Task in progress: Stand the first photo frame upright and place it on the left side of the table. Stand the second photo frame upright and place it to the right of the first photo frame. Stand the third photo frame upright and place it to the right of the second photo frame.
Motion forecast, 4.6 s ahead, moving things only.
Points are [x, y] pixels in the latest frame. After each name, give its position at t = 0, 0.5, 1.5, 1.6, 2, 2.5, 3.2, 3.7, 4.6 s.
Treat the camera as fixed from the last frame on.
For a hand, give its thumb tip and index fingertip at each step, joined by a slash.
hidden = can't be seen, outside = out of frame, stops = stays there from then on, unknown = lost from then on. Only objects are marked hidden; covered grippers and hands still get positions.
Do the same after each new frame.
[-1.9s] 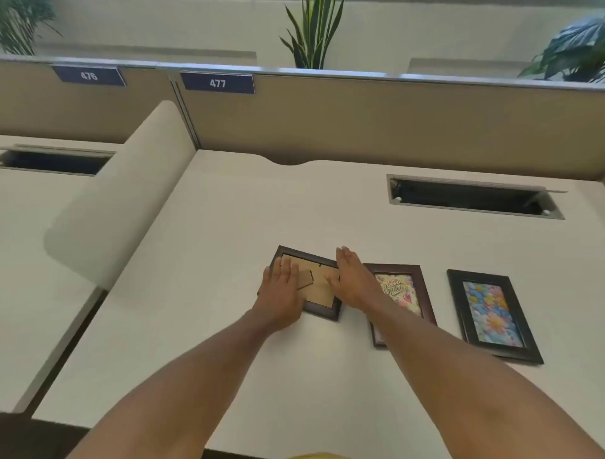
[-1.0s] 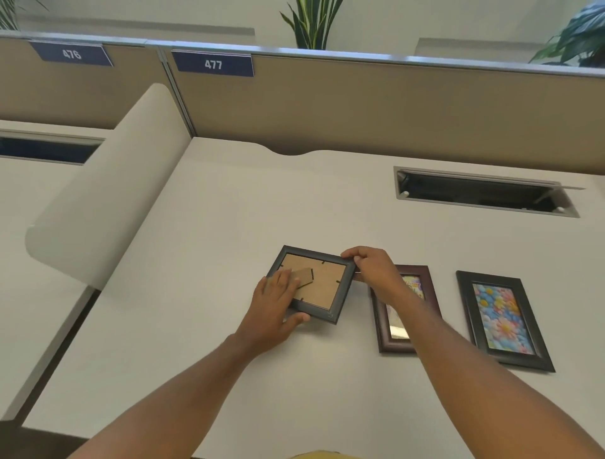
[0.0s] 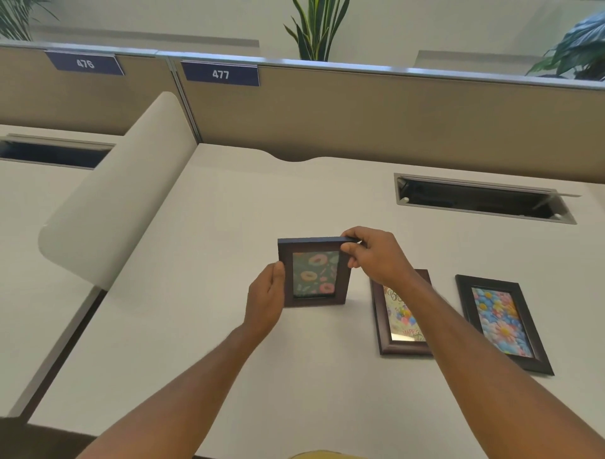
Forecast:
brown frame with birthday picture: [406, 312] [406, 312] [406, 312] [406, 312] [408, 310] [409, 304] [405, 268] [407, 268] [410, 268]
left hand: [278, 264]/[287, 280] [288, 253]/[291, 262] [288, 288]/[274, 277] [319, 306]/[310, 292] [383, 324]/[371, 304] [386, 315]/[384, 315] [385, 278]/[391, 253] [382, 284]/[378, 257] [482, 333]/[469, 326]
right hand: [347, 244]/[342, 241] [341, 231]/[335, 232] [404, 253]/[400, 245] [418, 269]/[417, 262] [439, 318]/[436, 315] [436, 313]/[435, 306] [434, 279]/[436, 266] [436, 281]/[440, 265] [543, 345]/[534, 345]

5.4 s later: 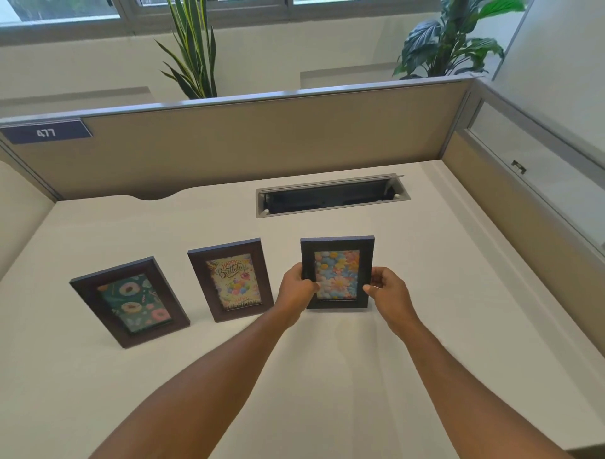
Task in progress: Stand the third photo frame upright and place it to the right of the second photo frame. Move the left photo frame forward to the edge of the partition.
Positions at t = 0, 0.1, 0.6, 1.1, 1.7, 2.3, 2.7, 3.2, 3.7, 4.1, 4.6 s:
brown frame with green floral picture: [132, 302] [132, 302] [132, 302] [132, 302] [132, 302] [128, 290] [113, 242] [117, 212] stops
left hand: [316, 287]/[316, 267] [314, 288]/[316, 267] [309, 294]/[302, 270] [230, 317]/[234, 299] [106, 318]/[81, 301] [117, 293]/[116, 280] [102, 245]/[100, 232] [107, 214]/[105, 204] [108, 216]/[103, 207] [104, 259]/[89, 246] [143, 291]/[146, 271]
right hand: [368, 286]/[366, 275] [366, 285]/[364, 275] [378, 270]/[383, 260] [241, 298]/[238, 279] [156, 297]/[170, 270] [153, 274]/[148, 269] [137, 228]/[135, 225] [136, 197]/[135, 194] [137, 198]/[144, 192] [133, 221]/[140, 213] [140, 271]/[137, 260]

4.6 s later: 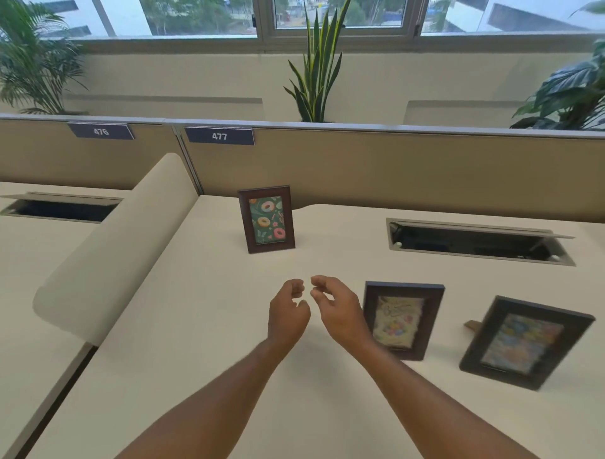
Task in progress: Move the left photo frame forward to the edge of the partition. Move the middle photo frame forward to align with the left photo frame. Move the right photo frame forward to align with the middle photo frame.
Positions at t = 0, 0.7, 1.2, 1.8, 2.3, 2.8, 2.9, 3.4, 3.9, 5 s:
brown frame with birthday picture: [399, 320] [408, 324] [393, 299] [340, 225] [327, 211] [325, 213] [322, 213] [316, 211] [307, 211] [305, 212]
left hand: [301, 308]/[305, 287] [376, 335]/[377, 311] [365, 307]/[369, 286] [322, 238]/[327, 221] [312, 219]/[315, 204] [284, 232]/[267, 216] [270, 237]/[245, 223] [267, 240]/[250, 226] [259, 241]/[241, 227] [399, 329]/[380, 295]
right hand: [316, 291]/[312, 278] [434, 328]/[439, 321] [411, 294]/[408, 286] [360, 224]/[358, 220] [346, 210]/[344, 206] [344, 208]/[342, 206] [341, 208]/[340, 206] [335, 206]/[333, 203] [325, 205]/[324, 203] [410, 311]/[412, 289]

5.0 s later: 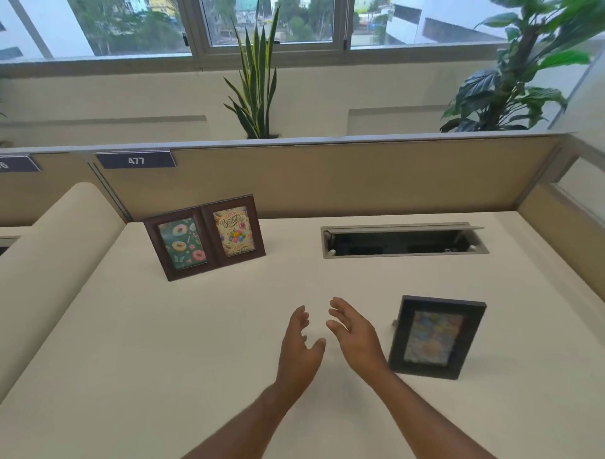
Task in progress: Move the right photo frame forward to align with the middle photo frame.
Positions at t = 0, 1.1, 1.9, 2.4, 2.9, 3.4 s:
black frame with colorful flower picture: [434, 337] [431, 334] [319, 240] [294, 218] [292, 219] [286, 220]
left hand: [322, 341]/[304, 309] [409, 336]/[408, 314] [300, 251]/[304, 234] [278, 225]/[278, 212] [279, 225]/[274, 214] [281, 243]/[265, 228]
right hand: [330, 321]/[332, 299] [461, 332]/[460, 319] [341, 233]/[338, 226] [311, 211]/[310, 207] [309, 210]/[307, 206] [302, 208]/[301, 205]

